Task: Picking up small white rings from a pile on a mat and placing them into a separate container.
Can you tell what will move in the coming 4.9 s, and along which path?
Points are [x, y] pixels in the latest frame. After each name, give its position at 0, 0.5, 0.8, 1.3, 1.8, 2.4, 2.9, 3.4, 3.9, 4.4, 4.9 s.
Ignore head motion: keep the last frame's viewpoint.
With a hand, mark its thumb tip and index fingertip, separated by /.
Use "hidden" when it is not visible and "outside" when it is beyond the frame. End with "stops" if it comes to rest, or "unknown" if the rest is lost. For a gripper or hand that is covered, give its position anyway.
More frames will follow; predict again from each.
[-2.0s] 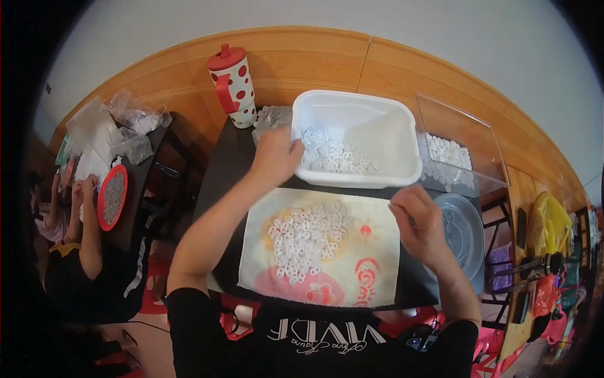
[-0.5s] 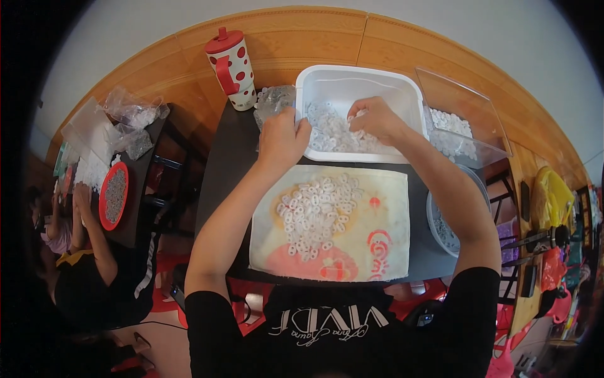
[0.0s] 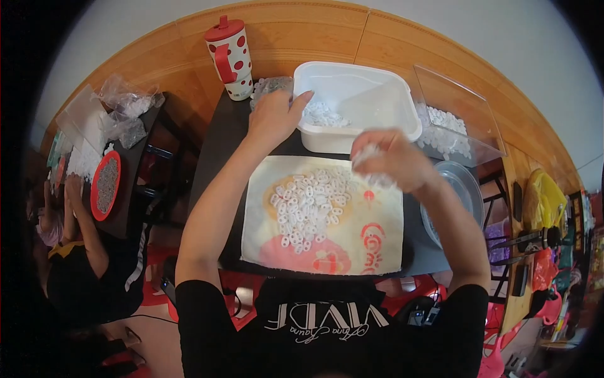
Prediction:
handful of small white rings: [373, 165] [319, 215] hidden hidden hidden hidden hidden hidden hidden hidden hidden
small white plastic ring: hidden hidden hidden hidden hidden hidden [356, 246] [352, 249] [345, 238] [340, 242] [347, 243]
left hand: [306, 98]/[289, 113] [305, 227]/[304, 218] [302, 239]/[298, 231] [338, 255]/[346, 245] [344, 256]/[350, 250] [320, 252]/[321, 248] [348, 252]/[354, 245] [348, 251]/[350, 247] [338, 247]/[342, 236] [336, 250]/[340, 239] [342, 249]/[346, 241]
right hand: [356, 172]/[354, 160] [334, 224]/[324, 213] [347, 211]/[337, 200] [385, 213]/[384, 212] [367, 234]/[367, 230] [373, 224]/[377, 224] [364, 250]/[361, 252] [422, 227]/[421, 223] [435, 206]/[434, 203] [448, 196]/[449, 190] [447, 205]/[445, 198]

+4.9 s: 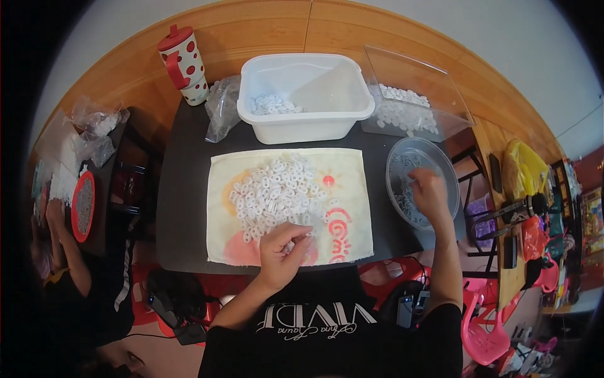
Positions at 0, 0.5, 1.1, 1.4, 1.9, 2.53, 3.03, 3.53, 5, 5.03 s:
tiny metal spring: hidden [397, 179] [311, 231] [311, 232] [311, 234] hidden hidden hidden hidden hidden
right hand: [416, 182]/[413, 175] [400, 184]/[399, 181] [319, 232]/[316, 231] [319, 233]/[316, 232] [317, 236]/[314, 233] [337, 222]/[335, 215] [344, 206]/[340, 198] [339, 204]/[339, 199] [318, 234]/[314, 230] [318, 235]/[314, 230]

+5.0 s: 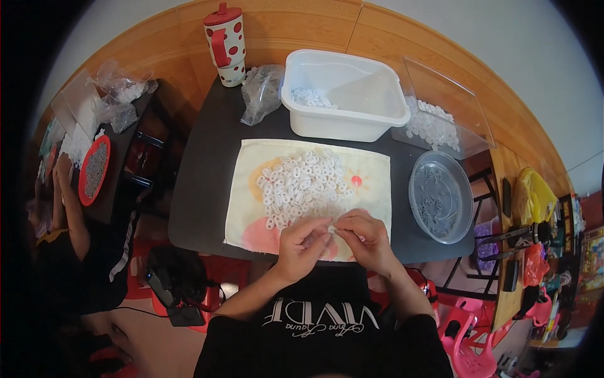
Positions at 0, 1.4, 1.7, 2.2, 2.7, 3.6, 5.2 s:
left hand: [325, 236]/[330, 220] [322, 251]/[329, 242] [323, 247]/[331, 236] [319, 240]/[326, 230] [320, 237]/[323, 228] [325, 244]/[332, 233] [344, 220]/[351, 211]
right hand: [340, 231]/[337, 226] [344, 260]/[336, 249] [349, 245]/[346, 244] [452, 132]/[452, 131] [351, 231]/[347, 223] [368, 229]/[362, 226] [371, 230]/[369, 228]

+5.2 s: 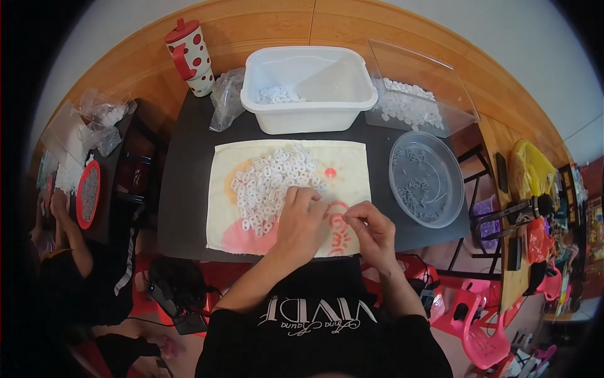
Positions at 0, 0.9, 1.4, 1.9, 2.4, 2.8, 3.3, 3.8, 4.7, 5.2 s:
small white plastic ring: hidden [325, 225] [324, 226] [324, 222] [324, 222] [322, 223] [321, 223] [323, 224] [295, 224] [300, 224]
tiny metal spring: [343, 216] [327, 224] [325, 224] [325, 219] [324, 221] [321, 221] [322, 221] [323, 221] hidden hidden
left hand: [321, 213]/[326, 204] [315, 228]/[322, 224] [318, 229]/[320, 227] [317, 228]/[321, 224] [317, 228]/[321, 225] [315, 229]/[320, 227] [317, 229]/[319, 226] [317, 232]/[321, 229] [289, 228]/[292, 222] [293, 229]/[295, 219]
right hand: [350, 221]/[347, 219] [337, 226]/[333, 223] [333, 227]/[329, 222] [335, 220]/[330, 214] [330, 221]/[327, 218] [329, 224]/[324, 223] [332, 220]/[328, 211] [329, 223]/[325, 217] [330, 229]/[328, 223] [316, 235]/[313, 226]

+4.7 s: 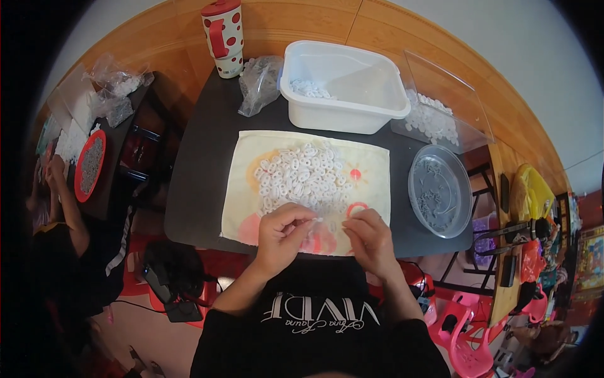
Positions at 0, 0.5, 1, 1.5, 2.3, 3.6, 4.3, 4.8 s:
small white plastic ring: [318, 220] [322, 221] [330, 225] [334, 230] [336, 227] [329, 232] stops
small white plastic ring: hidden hidden [352, 221] [341, 219] [336, 226] [330, 231] stops
left hand: [311, 224]/[315, 218] [313, 225]/[318, 216] [323, 231]/[330, 218] [332, 235]/[339, 214] [329, 235]/[336, 218] [324, 236]/[329, 228] stops
right hand: [350, 229]/[349, 223] [335, 233]/[333, 224] [355, 223]/[356, 218] [347, 222]/[347, 214] [343, 229]/[342, 226] [340, 236]/[336, 231] stops

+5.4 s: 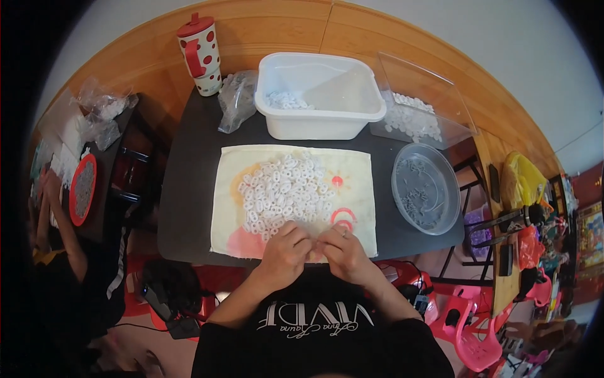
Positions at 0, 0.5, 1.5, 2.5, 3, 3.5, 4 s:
small white plastic ring: [314, 243] [314, 243] [425, 97] hidden hidden hidden hidden
small white plastic ring: [315, 242] [315, 242] [425, 97] hidden hidden hidden hidden
left hand: [304, 251]/[312, 245] [304, 253]/[308, 249] [311, 246]/[315, 234] [316, 243]/[321, 229] [320, 241]/[327, 231] [319, 239]/[326, 226] [323, 243]/[327, 232]
right hand: [328, 256]/[320, 248] [329, 261]/[324, 255] [438, 105]/[440, 104] [336, 235]/[332, 228] [426, 189]/[425, 184] [406, 191]/[405, 188] [416, 182]/[413, 177]

